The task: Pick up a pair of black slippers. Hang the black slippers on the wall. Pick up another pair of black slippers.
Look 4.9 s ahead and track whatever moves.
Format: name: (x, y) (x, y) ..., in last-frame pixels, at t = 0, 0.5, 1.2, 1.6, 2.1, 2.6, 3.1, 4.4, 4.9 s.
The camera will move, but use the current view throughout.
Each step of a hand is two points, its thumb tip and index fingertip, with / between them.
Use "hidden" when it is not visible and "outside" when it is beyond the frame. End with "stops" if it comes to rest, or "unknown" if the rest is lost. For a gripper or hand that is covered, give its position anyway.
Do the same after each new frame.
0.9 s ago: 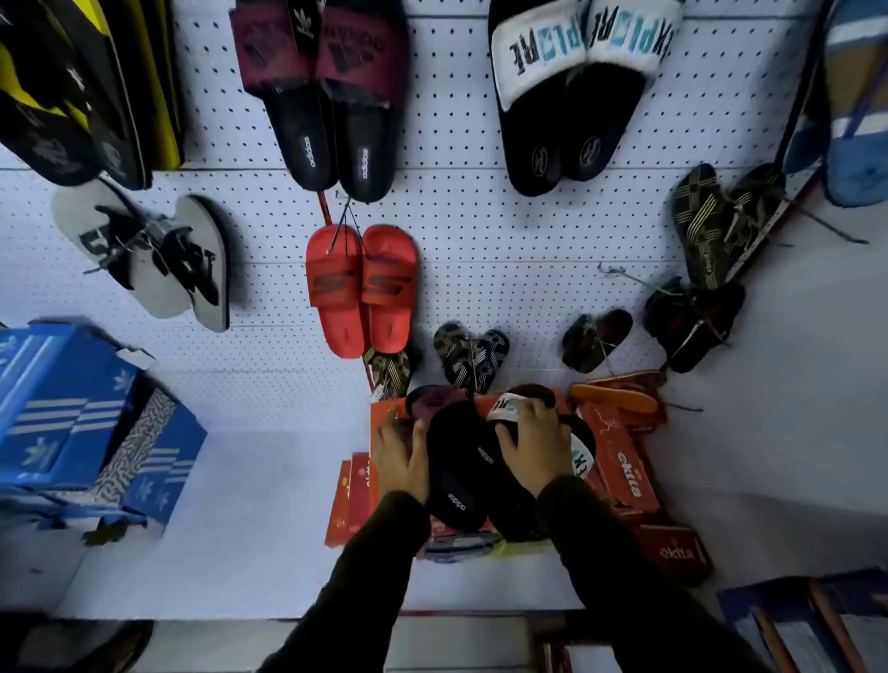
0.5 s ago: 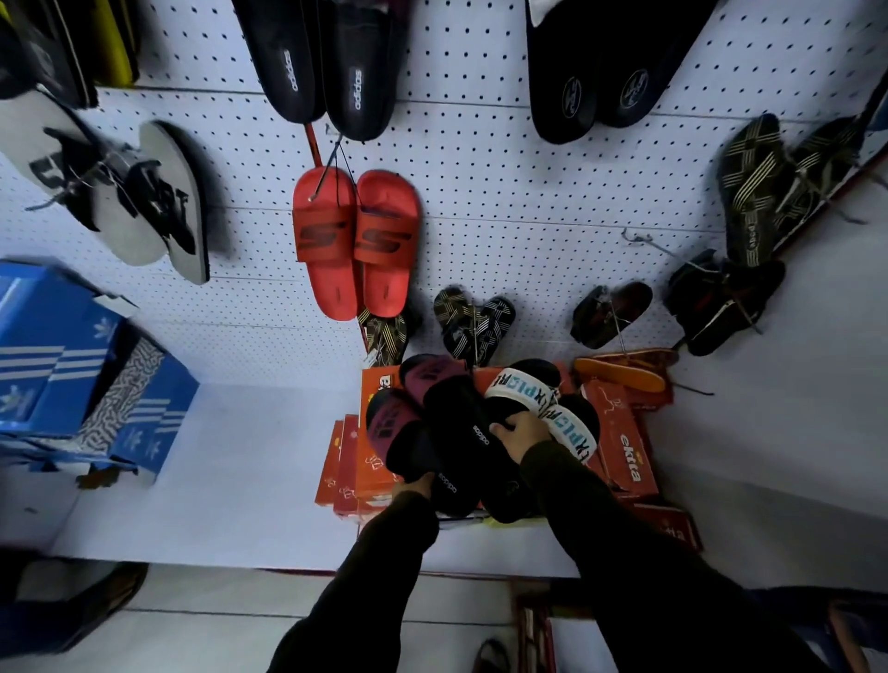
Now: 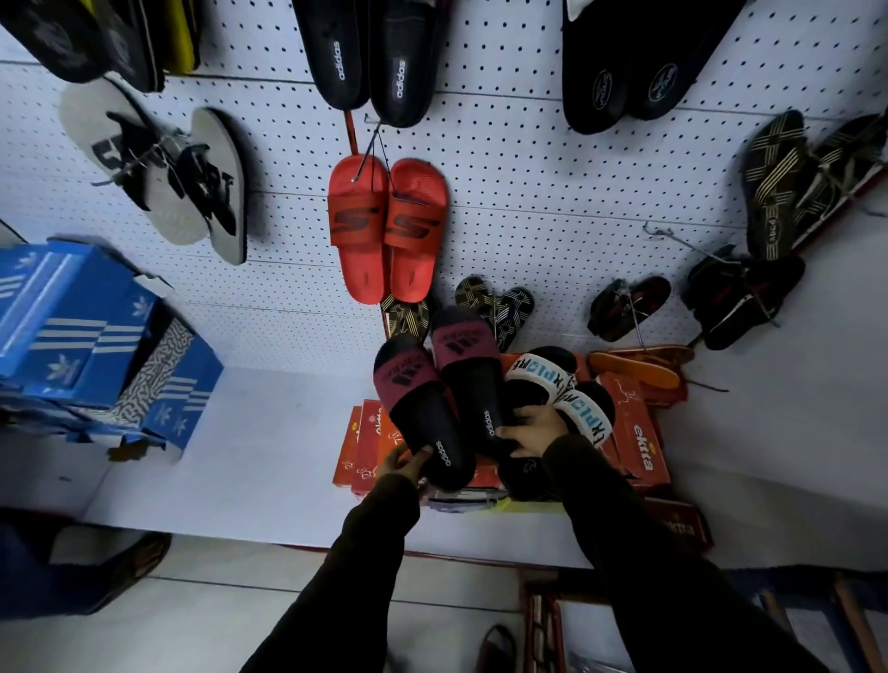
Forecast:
pair of black slides with maroon Adidas straps: (447, 395) (410, 275) outside outside (341, 29) stops
pair of black slides with white Explore straps: (555, 413) (555, 413) (555, 413) (555, 413) (552, 413) (549, 413) (552, 419) outside outside
left hand: (432, 449)/(415, 445) (353, 348)/(331, 319) outside (255, 68)/(238, 49) (354, 225)/(333, 207) (466, 413)/(459, 395) (505, 427)/(490, 418) (627, 163)/(599, 137) (631, 68)/(602, 57)
right hand: (495, 434)/(509, 418) (466, 369)/(479, 341) (415, 31)/(449, 7) (408, 119)/(434, 100) (444, 243)/(455, 228) (551, 431)/(577, 425) (548, 476)/(561, 466) (819, 168)/(841, 126) (794, 73)/(800, 46)

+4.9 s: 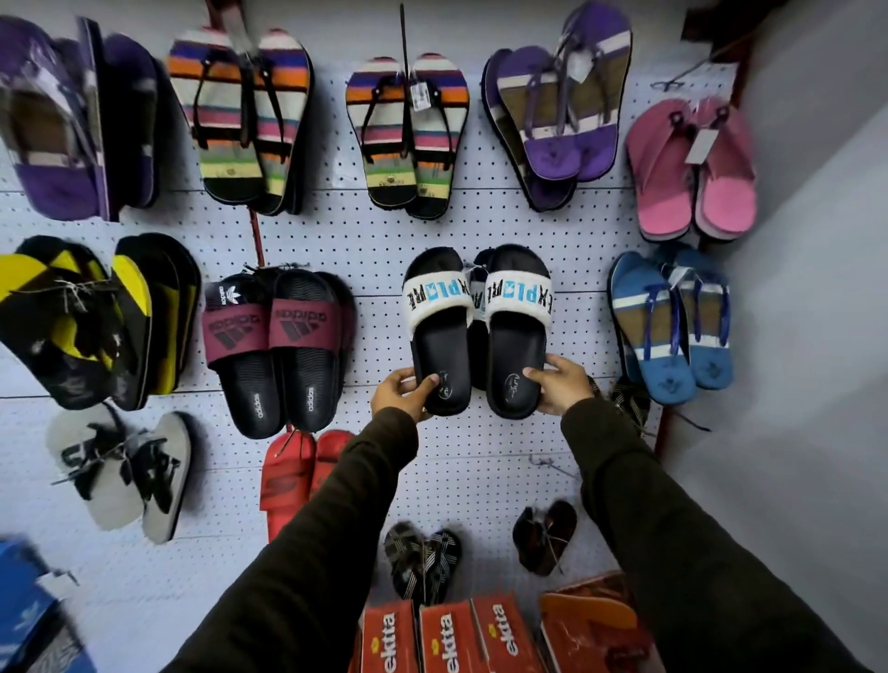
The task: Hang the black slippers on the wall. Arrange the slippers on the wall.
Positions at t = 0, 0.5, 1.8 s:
pair of black slides with white Explore straps: (479, 327) (477, 326) (444, 320)
left hand: (436, 378)/(422, 372) (440, 357)/(419, 326) (252, 364)/(238, 331)
right hand: (525, 372)/(529, 357) (514, 343)/(526, 308) (284, 360)/(290, 322)

